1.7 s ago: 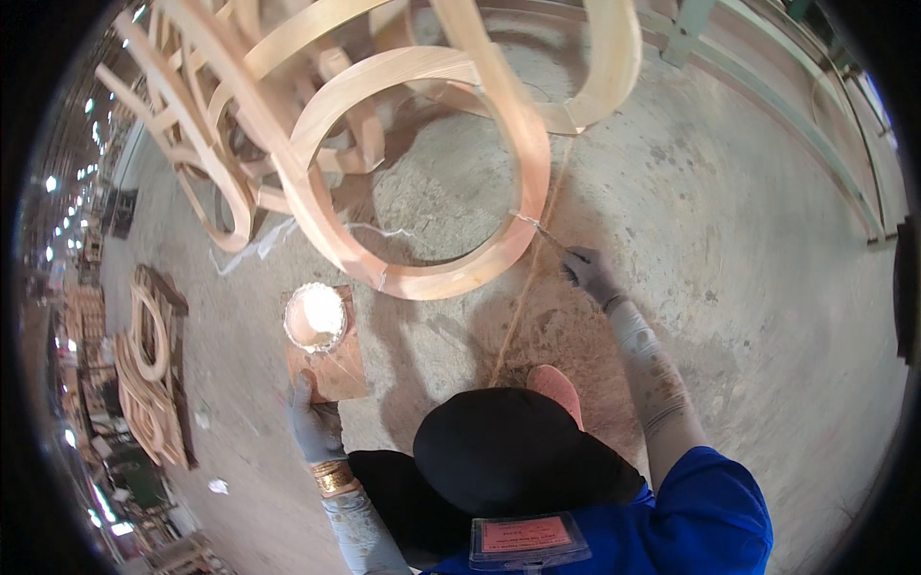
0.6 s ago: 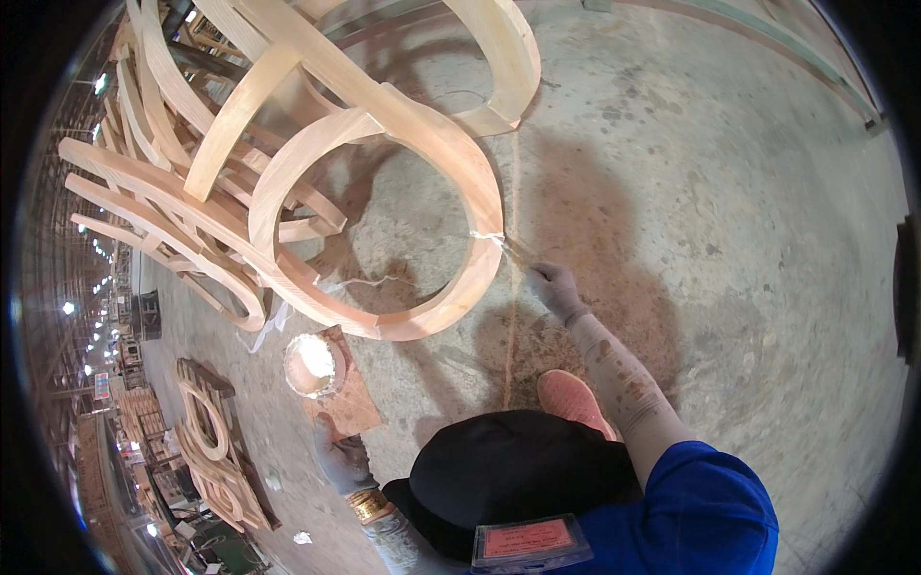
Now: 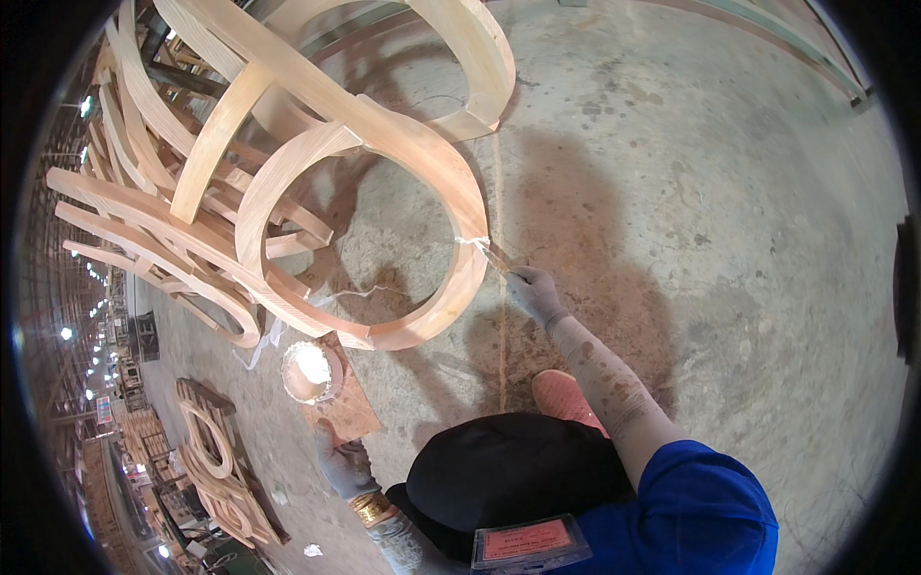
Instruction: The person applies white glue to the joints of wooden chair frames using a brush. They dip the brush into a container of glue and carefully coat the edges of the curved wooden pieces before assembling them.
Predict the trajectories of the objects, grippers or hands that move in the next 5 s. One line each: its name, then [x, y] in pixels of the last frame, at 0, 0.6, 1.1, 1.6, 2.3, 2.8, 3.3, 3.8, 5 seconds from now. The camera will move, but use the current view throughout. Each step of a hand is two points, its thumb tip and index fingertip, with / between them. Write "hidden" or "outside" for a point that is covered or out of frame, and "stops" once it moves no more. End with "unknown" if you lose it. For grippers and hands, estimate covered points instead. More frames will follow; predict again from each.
white glue cup on a wooden board: [315, 377] [320, 377] [321, 382] [388, 369] [486, 365] [461, 384] stops
thin glue brush: [497, 260] [511, 261] [515, 261] [538, 249] [517, 270] [535, 231] [585, 248] [606, 217] [302, 251]
wooden chair frame with round back: [285, 165] [285, 165] [285, 165] [285, 165] [285, 165] [285, 165] [320, 173] [294, 204] [242, 419]
left hand: [320, 423]/[325, 403] [323, 422]/[328, 406] [326, 426]/[331, 410] [382, 408]/[384, 395] [462, 391]/[458, 381] [323, 310]/[323, 300] [273, 67]/[245, 76] [232, 102]/[208, 110] [125, 533]/[122, 520]
right hand: [511, 276]/[509, 278] [517, 277]/[514, 280] [523, 279]/[520, 278] [548, 269]/[543, 263] [527, 307]/[520, 296] [535, 261]/[528, 238] [591, 279]/[590, 258] [595, 242]/[588, 232] [324, 293]/[330, 278]

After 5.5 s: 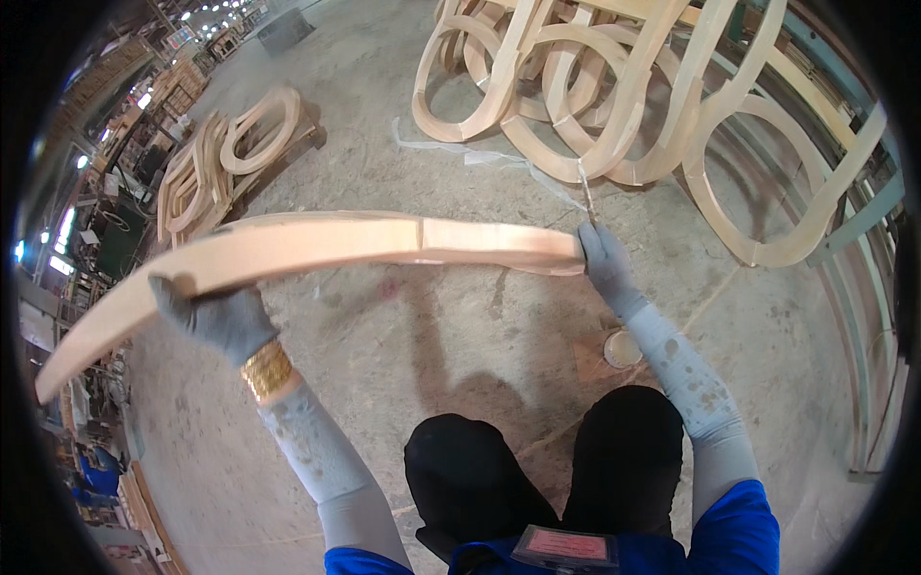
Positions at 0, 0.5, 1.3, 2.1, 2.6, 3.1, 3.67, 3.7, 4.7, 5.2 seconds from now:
thin glue brush: [589, 198] [632, 273] [629, 322] [572, 322] [594, 306] [625, 311] [591, 318] [587, 319] [545, 336] [542, 334]
wooden chair frame with round back: [389, 240] [343, 318] [376, 378] [381, 390] [381, 394] [368, 403] [350, 401] stops
left hand: [156, 286]/[175, 247] [233, 443]/[232, 405] [327, 489]/[345, 473] [329, 486]/[355, 480] [328, 486]/[362, 484] [324, 486]/[358, 486] [325, 479]/[354, 492] stops
right hand: [582, 230]/[578, 239] [625, 289]/[614, 308] [644, 343]/[643, 335] [600, 331]/[589, 318] [618, 315]/[609, 304] [647, 325]/[640, 312] [624, 324]/[614, 314] [621, 325]/[611, 314] [574, 337]/[562, 329] [573, 332]/[557, 325]

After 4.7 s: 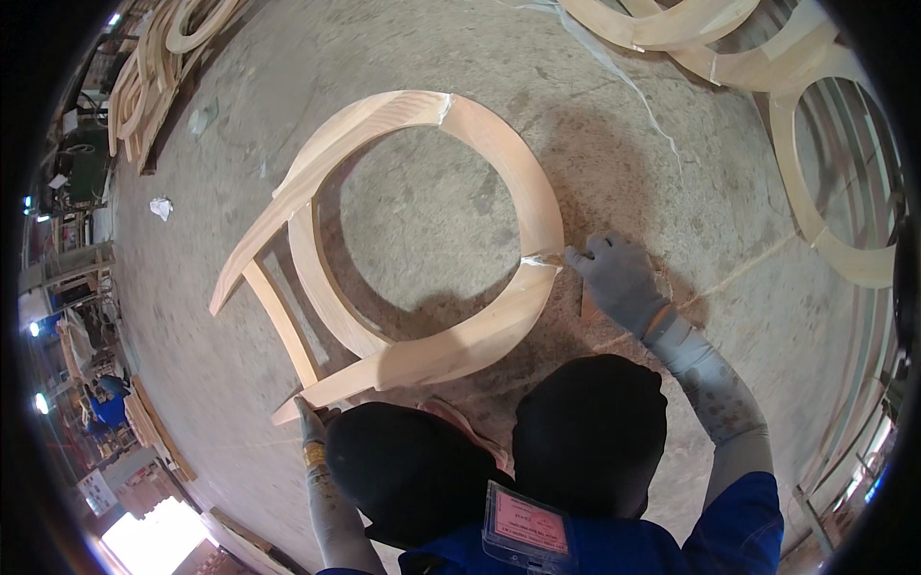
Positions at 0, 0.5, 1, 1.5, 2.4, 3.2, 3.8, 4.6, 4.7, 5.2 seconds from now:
thin glue brush: [551, 259] [548, 257] [582, 258] [690, 263] [694, 234] hidden hidden hidden hidden hidden
wooden chair frame with round back: [317, 287] [318, 284] [307, 283] [306, 285] [372, 250] [202, 37] outside outside outside [874, 156]
left hand: [295, 391]/[326, 401] [292, 391]/[322, 396] [294, 379]/[324, 391] [301, 387]/[328, 402] [284, 403]/[289, 390] unknown
right hand: [591, 272]/[577, 254] [591, 266]/[572, 249] [624, 272]/[610, 255] [687, 296]/[682, 290] [686, 280]/[677, 268] unknown

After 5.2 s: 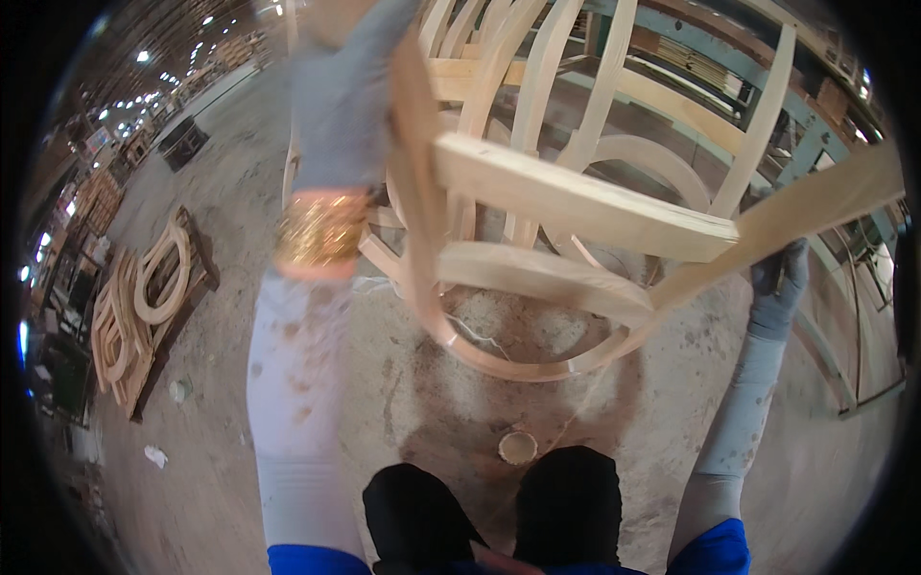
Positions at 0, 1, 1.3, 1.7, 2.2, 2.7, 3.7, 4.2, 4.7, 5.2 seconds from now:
white glue cup on a wooden board: [517, 448] [517, 448] [517, 448] [517, 448] [516, 450] [459, 376] [307, 312] [304, 321] [305, 332] [312, 336]
thin glue brush: [692, 161] [783, 224] [805, 248] [660, 398] [569, 405] [552, 307] [426, 251] [438, 244] [436, 238] [444, 226]
wooden chair frame with round back: [544, 276] [651, 236] [646, 230] stops
left hand: outside [641, 60]/[652, 48] [630, 89]/[588, 60] [475, 457]/[447, 427] [500, 472]/[472, 443] [427, 372]/[419, 371] [309, 333]/[313, 335] [305, 351]/[309, 353] [309, 356]/[314, 357] [313, 361]/[319, 363]
right hand: [803, 239]/[788, 201] [771, 209]/[783, 189] [801, 234]/[809, 215] [662, 410]/[671, 389] [582, 426]/[578, 410] [581, 326]/[571, 314] [441, 255]/[435, 245] [443, 253]/[447, 246] [442, 245]/[442, 241] [452, 223]/[448, 219]

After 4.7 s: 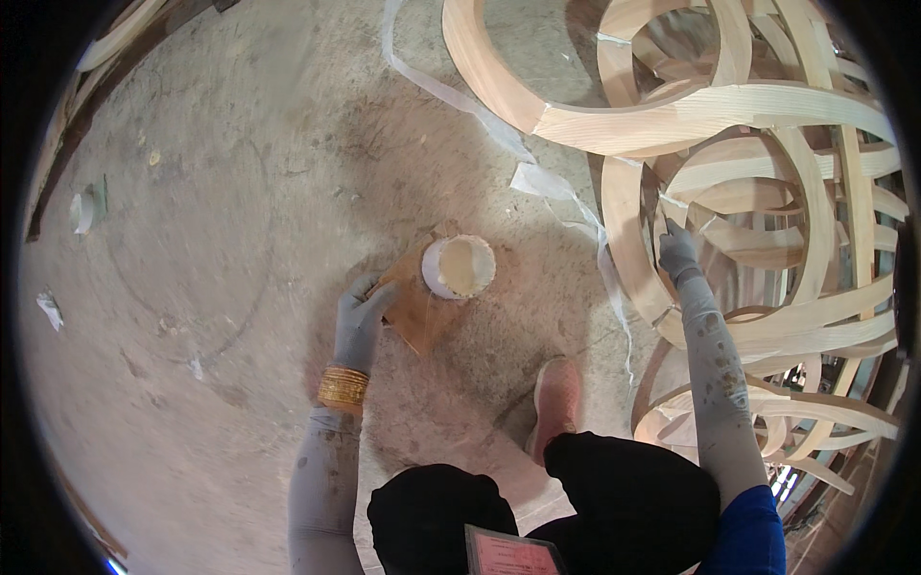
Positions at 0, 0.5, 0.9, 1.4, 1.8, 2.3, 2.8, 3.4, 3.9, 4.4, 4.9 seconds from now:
white glue cup on a wooden board: [450, 273] [441, 260] [470, 242] [477, 239] [483, 243] [693, 258] [793, 302] [722, 264] [660, 226] [653, 239] [626, 235]
thin glue brush: [663, 211] [688, 219] [694, 218] [696, 214] [700, 219] [626, 269] [656, 284] [679, 292] [695, 221] stops
left hand: [397, 283]/[401, 282] [392, 285]/[394, 283] [390, 284]/[391, 279] [388, 284]/[387, 277] [389, 282]/[389, 276] [466, 237]/[467, 229] [559, 212]/[552, 193] [581, 228]/[574, 226] [584, 210]/[579, 209] [427, 252]/[429, 249] [402, 252]/[406, 247]
right hand: [668, 233]/[665, 220] [705, 237]/[699, 220] [720, 245]/[710, 228] [722, 238]/[708, 216] [728, 241]/[717, 224] [676, 299]/[659, 269] [698, 323]/[681, 293] [695, 338]/[687, 307] [720, 246]/[717, 240] [718, 230]/[714, 225] [716, 229]/[714, 227]

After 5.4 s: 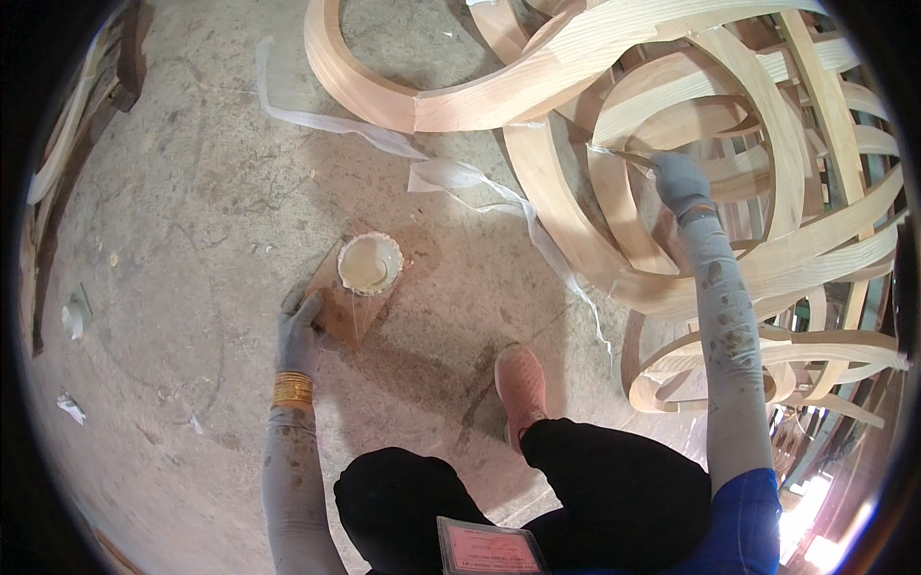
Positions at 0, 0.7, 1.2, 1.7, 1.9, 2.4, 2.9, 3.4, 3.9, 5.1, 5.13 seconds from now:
thin glue brush: [623, 157] [637, 165] [642, 164] [616, 165] [619, 169] [619, 173] [618, 171] [628, 168] [628, 175] [739, 261] [747, 283]
left hand: [316, 294]/[316, 279] [313, 294]/[314, 283] [317, 293]/[322, 287] stops
right hand: [658, 166]/[655, 166] [669, 175]/[666, 173] [670, 176]/[667, 175] [634, 181]/[639, 179] [633, 188]/[640, 187] [636, 192]/[641, 190] [632, 191]/[640, 192] [635, 187]/[643, 189] [637, 194]/[646, 194] [748, 301]/[740, 306] [757, 323]/[748, 327]

